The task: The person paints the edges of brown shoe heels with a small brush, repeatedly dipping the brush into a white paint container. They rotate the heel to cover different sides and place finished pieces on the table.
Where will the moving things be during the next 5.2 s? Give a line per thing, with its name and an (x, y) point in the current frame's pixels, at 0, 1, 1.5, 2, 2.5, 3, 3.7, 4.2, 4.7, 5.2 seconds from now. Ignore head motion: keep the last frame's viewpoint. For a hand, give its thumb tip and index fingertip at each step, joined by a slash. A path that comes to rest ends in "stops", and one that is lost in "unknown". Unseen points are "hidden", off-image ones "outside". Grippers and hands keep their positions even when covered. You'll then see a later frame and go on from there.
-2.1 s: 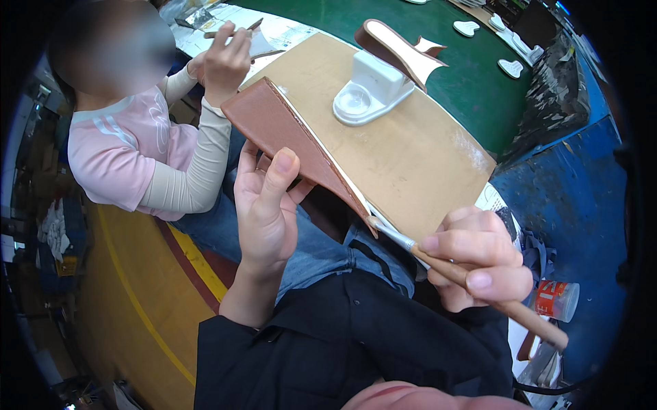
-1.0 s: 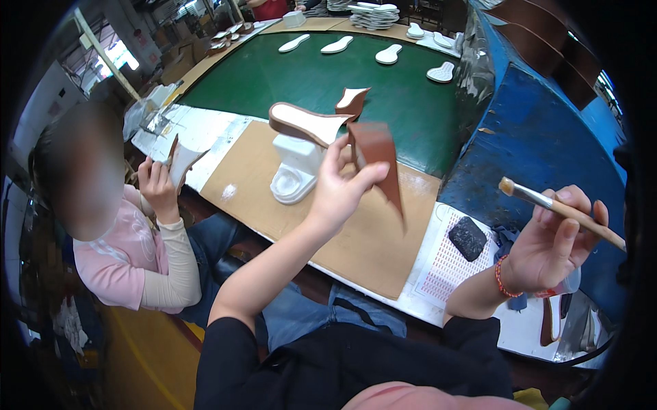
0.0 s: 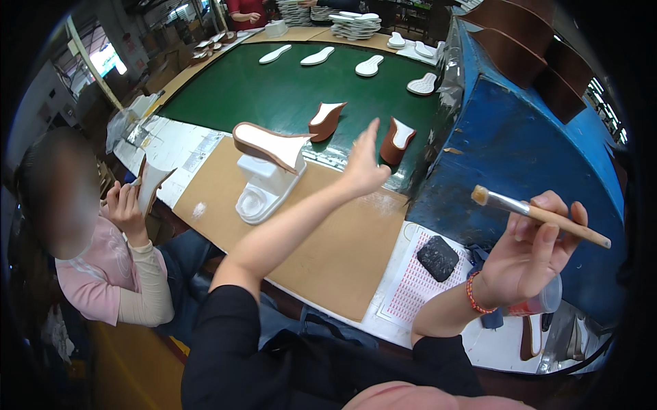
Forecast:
small wooden-handled brush: (541, 215) (305, 170) (266, 177) (268, 179) (219, 254) (215, 267) (207, 278) (209, 284) (213, 292) (230, 294)
brown wedge shoe heel: (271, 147) (242, 292) (217, 309) (218, 317) (228, 334) (229, 346) (222, 330) (221, 329) (219, 326) (212, 319)
left hand: (383, 167)/(375, 121) (219, 285)/(246, 280) (198, 306)/(228, 290) (209, 315)/(204, 277) (225, 336)/(208, 281) (227, 353)/(222, 299) (220, 329)/(206, 277) (218, 327)/(200, 274) (214, 323)/(195, 271) (208, 318)/(182, 266)
right hand: (551, 230)/(579, 195) (294, 181)/(302, 160) (262, 187)/(263, 173) (259, 185)/(268, 173) (217, 268)/(213, 210) (206, 282)/(213, 200) (208, 289)/(199, 228) (208, 295)/(204, 238) (214, 308)/(209, 254) (229, 303)/(224, 266)

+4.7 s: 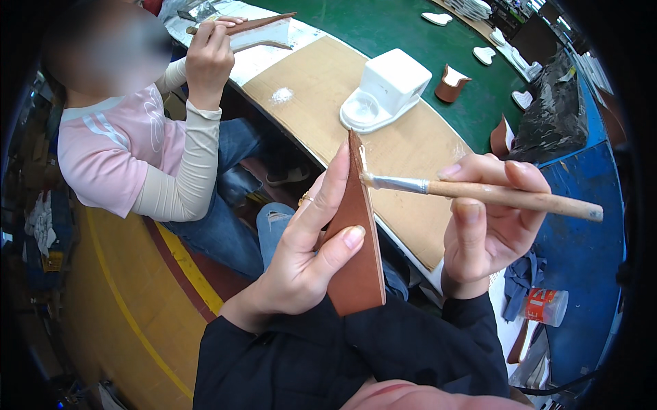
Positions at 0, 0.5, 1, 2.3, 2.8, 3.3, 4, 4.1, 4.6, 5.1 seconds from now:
small wooden-handled brush: (480, 193) (475, 202) (475, 215) (477, 218) (391, 89) (392, 94) (418, 160) (429, 157) (471, 177) (483, 190)
brown wedge shoe heel: (355, 241) (353, 229) (350, 217) (324, 201) (308, 209) (297, 202) (303, 176) (306, 176) (315, 174) (312, 165)
left hand: (355, 235)/(345, 155) (350, 227)/(331, 142) (343, 216)/(319, 131) (319, 189)/(292, 125) (286, 203)/(319, 196) (279, 208)/(297, 187) (298, 231)/(290, 157) (307, 241)/(297, 158) (327, 242)/(298, 145) (329, 225)/(291, 135)
right hand: (459, 214)/(513, 151) (442, 212)/(506, 169) (435, 225)/(497, 185) (451, 237)/(481, 185) (379, 97)/(385, 85) (382, 96)/(391, 88) (427, 161)/(419, 108) (433, 164)/(433, 105) (465, 192)/(492, 112) (465, 211)/(496, 130)

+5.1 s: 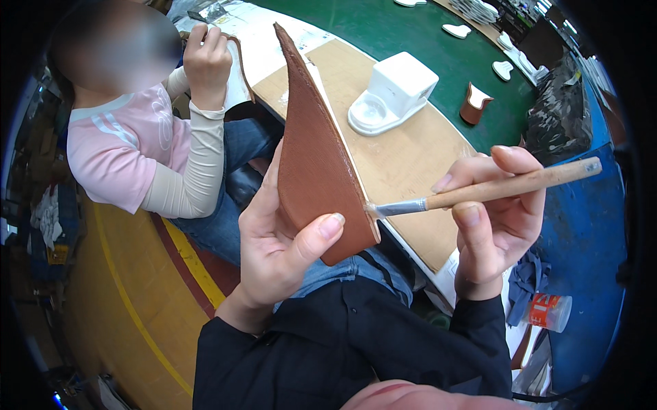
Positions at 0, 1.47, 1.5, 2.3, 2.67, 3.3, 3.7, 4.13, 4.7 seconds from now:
small wooden-handled brush: (485, 191) (504, 249) (504, 250) (473, 148) (468, 144) (459, 145) (470, 156) (479, 170) (482, 190)
brown wedge shoe heel: (318, 164) (356, 196) (357, 197) (362, 182) (365, 182) (346, 194) (339, 191) (341, 187) (345, 188)
left hand: (334, 223)/(299, 135) (330, 182)/(358, 161) (330, 182)/(360, 163) (372, 211)/(336, 159) (365, 210)/(344, 152) (353, 230)/(316, 156) (354, 228)/(312, 154) (355, 223)/(309, 149) (353, 214)/(315, 146)
right hand: (466, 210)/(498, 132) (458, 264)/(508, 221) (459, 265)/(507, 224) (483, 149)/(477, 122) (475, 146)/(474, 118) (462, 146)/(466, 105) (460, 169)/(480, 116) (455, 184)/(493, 128) (451, 198)/(497, 142)

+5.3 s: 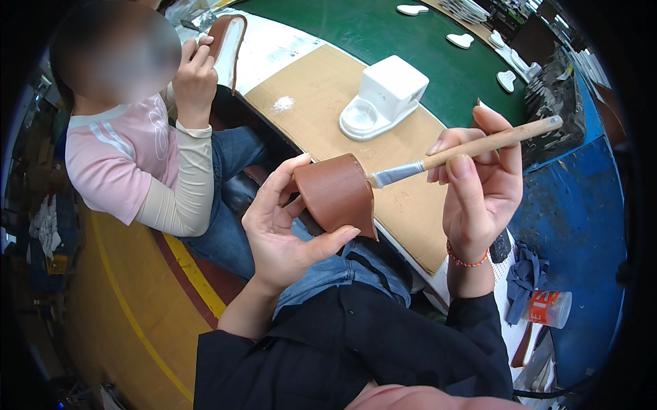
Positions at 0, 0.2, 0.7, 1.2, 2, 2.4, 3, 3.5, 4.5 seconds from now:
small wooden-handled brush: (465, 151) (472, 158) (478, 177) (475, 191) (473, 205) (473, 218) (470, 223) (399, 96) (373, 129)
brown wedge shoe heel: (336, 195) (337, 193) (340, 193) (340, 193) (336, 186) (331, 184) (325, 181) (305, 212) (280, 193)
left hand: (355, 232)/(305, 157) (353, 231)/(306, 156) (349, 218)/(313, 152) (339, 209)/(315, 155) (324, 194)/(309, 153) (317, 192)/(303, 152) (303, 185)/(293, 150) (269, 187)/(299, 176) (255, 202)/(271, 174)
right hand: (459, 157)/(476, 100) (453, 172)/(481, 111) (449, 188)/(493, 127) (440, 202)/(487, 148) (434, 214)/(482, 170) (432, 225)/(480, 189) (432, 231)/(464, 188) (388, 100)/(399, 88) (381, 126)/(378, 105)

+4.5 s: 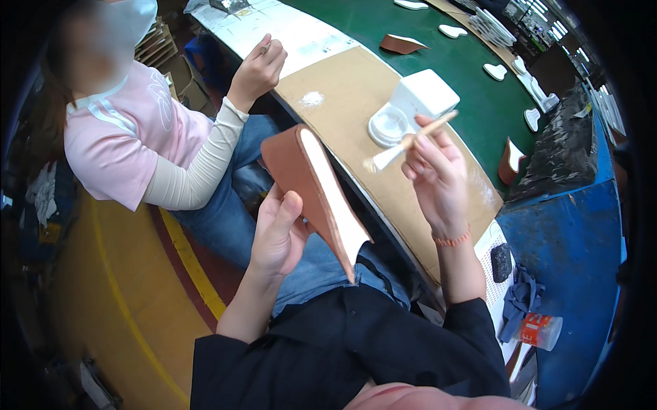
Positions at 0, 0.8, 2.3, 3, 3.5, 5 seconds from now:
small wooden-handled brush: (411, 140) (481, 213) (489, 223) (492, 232) (492, 250) (532, 223)
brown wedge shoe heel: (313, 190) (340, 194) (327, 175) (331, 172) (325, 169) (350, 147)
left hand: (289, 196)/(303, 168) (345, 248)/(321, 159) (348, 229)/(299, 139) (360, 230)/(300, 134) (340, 215)/(293, 135) (339, 154)/(319, 123)
right hand: (422, 140)/(418, 118) (468, 225)/(515, 170) (476, 233)/(519, 179) (461, 245)/(514, 193) (458, 265)/(517, 219) (545, 230)/(540, 180)

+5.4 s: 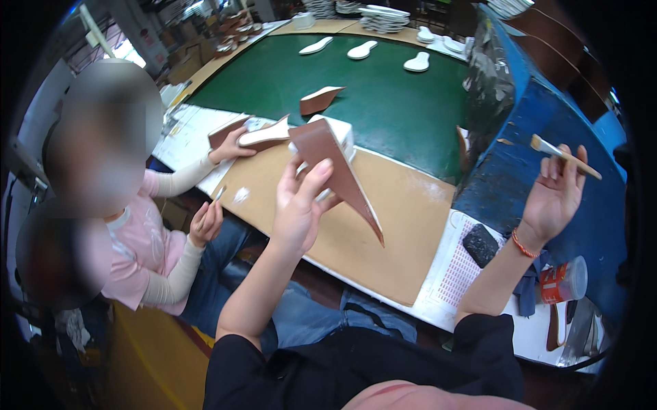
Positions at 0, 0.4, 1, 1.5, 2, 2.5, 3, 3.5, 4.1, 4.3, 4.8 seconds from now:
small wooden-handled brush: (566, 157) (555, 151) (552, 153) (554, 151) (553, 150) (554, 148) (556, 146) (367, 152) (328, 160) (365, 183) (403, 212)
brown wedge shoe heel: (333, 169) (393, 102) (396, 112) (403, 117) stops
brown wedge shoe heel: (265, 135) (265, 135) (265, 135) (265, 135) (269, 135) (260, 100) (338, 248) (315, 291) (291, 298) (301, 296) (338, 211)
left hand: (324, 164)/(314, 147) (402, 111)/(371, 97) (394, 132)/(359, 119) (292, 114)/(243, 84) (262, 145)/(260, 124) (283, 106)/(258, 100) (309, 232)/(347, 232) (298, 299)/(328, 275) (274, 295)/(291, 278) (283, 291)/(305, 278) (323, 199)/(349, 191)
right hand: (573, 168)/(578, 147) (560, 157)/(569, 141) (558, 157)/(568, 142) (561, 158)/(567, 141) (557, 154)/(566, 141) (557, 152)/(564, 140) (562, 152)/(567, 137) (360, 158)/(366, 138) (318, 169)/(326, 154) (361, 185)/(365, 173) (406, 211)/(399, 198)

